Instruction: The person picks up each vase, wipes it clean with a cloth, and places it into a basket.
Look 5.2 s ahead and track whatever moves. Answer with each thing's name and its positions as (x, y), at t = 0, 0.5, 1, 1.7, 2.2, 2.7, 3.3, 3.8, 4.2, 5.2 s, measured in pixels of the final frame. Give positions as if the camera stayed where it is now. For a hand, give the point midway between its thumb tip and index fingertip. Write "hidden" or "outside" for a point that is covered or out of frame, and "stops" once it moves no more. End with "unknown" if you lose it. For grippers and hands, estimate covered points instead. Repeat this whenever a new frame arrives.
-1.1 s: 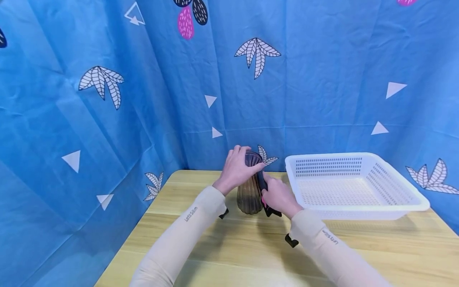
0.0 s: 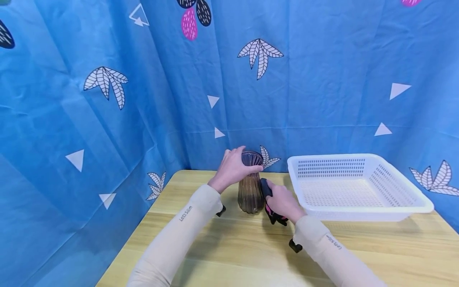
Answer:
dark gray and pink cloth: (269, 203) (266, 188) (267, 200) (266, 191) (266, 197) (268, 207) (268, 190) (268, 196) (270, 205) (266, 187)
right hand: (264, 187) (262, 170) (263, 185) (263, 173) (263, 181) (264, 194) (262, 172) (262, 181) (265, 192) (262, 170)

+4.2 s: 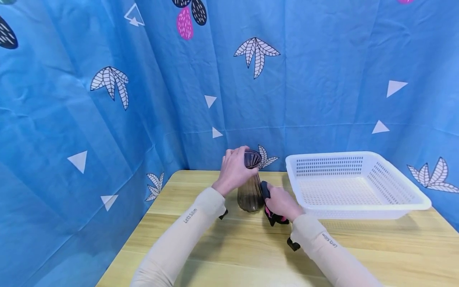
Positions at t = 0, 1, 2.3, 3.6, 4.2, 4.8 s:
dark gray and pink cloth: (268, 205) (265, 187) (265, 195) (268, 207) (266, 188) (265, 194)
right hand: (264, 192) (261, 170) (260, 177) (263, 193) (263, 170) (262, 178)

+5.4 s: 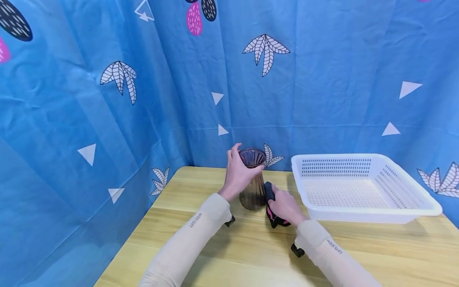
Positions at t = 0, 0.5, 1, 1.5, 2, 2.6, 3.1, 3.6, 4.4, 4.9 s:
dark gray and pink cloth: (272, 206) (270, 191) (270, 196) (272, 207) (272, 208) (270, 187) (271, 205) (273, 208) (270, 195) (273, 207)
right hand: (268, 192) (267, 172) (266, 179) (269, 194) (268, 192) (266, 170) (267, 191) (269, 192) (266, 178) (268, 192)

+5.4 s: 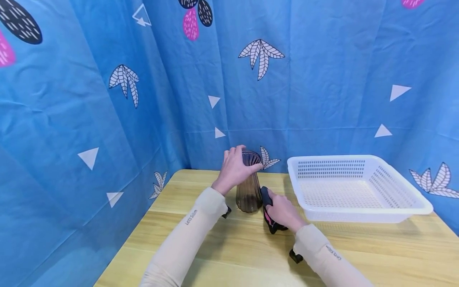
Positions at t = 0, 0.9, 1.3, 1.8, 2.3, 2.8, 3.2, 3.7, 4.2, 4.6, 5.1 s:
dark gray and pink cloth: (269, 210) (268, 201) (271, 209) (268, 199) (267, 193) (269, 209) (269, 210) (267, 190) (267, 192) (267, 202) (268, 204)
left hand: (251, 155) (255, 157) (254, 156) (255, 156) (256, 157) (254, 157) (254, 157) (254, 156) (245, 158) stops
right hand: (265, 197) (263, 185) (266, 195) (264, 182) (262, 174) (264, 196) (265, 195) (264, 172) (265, 176) (265, 187) (266, 188)

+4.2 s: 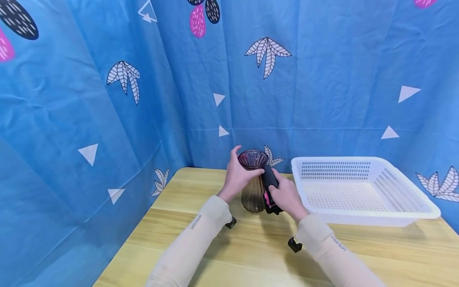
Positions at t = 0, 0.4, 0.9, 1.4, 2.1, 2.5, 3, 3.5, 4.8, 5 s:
dark gray and pink cloth: (270, 191) (270, 202) (272, 203) (272, 185) (274, 209) (274, 203) (272, 186) (273, 206) (272, 194) (273, 201)
right hand: (269, 175) (269, 187) (269, 188) (270, 169) (270, 198) (270, 187) (269, 169) (268, 194) (268, 179) (269, 189)

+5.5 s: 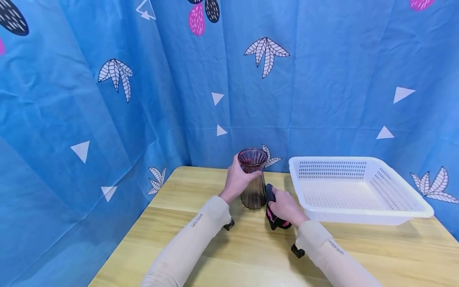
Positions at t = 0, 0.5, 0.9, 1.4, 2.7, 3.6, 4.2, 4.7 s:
dark gray and pink cloth: (272, 207) (270, 185) (270, 192) (271, 207) (270, 198) (270, 194) (270, 198) (273, 209)
right hand: (269, 194) (268, 169) (267, 177) (267, 195) (266, 184) (268, 177) (267, 183) (268, 197)

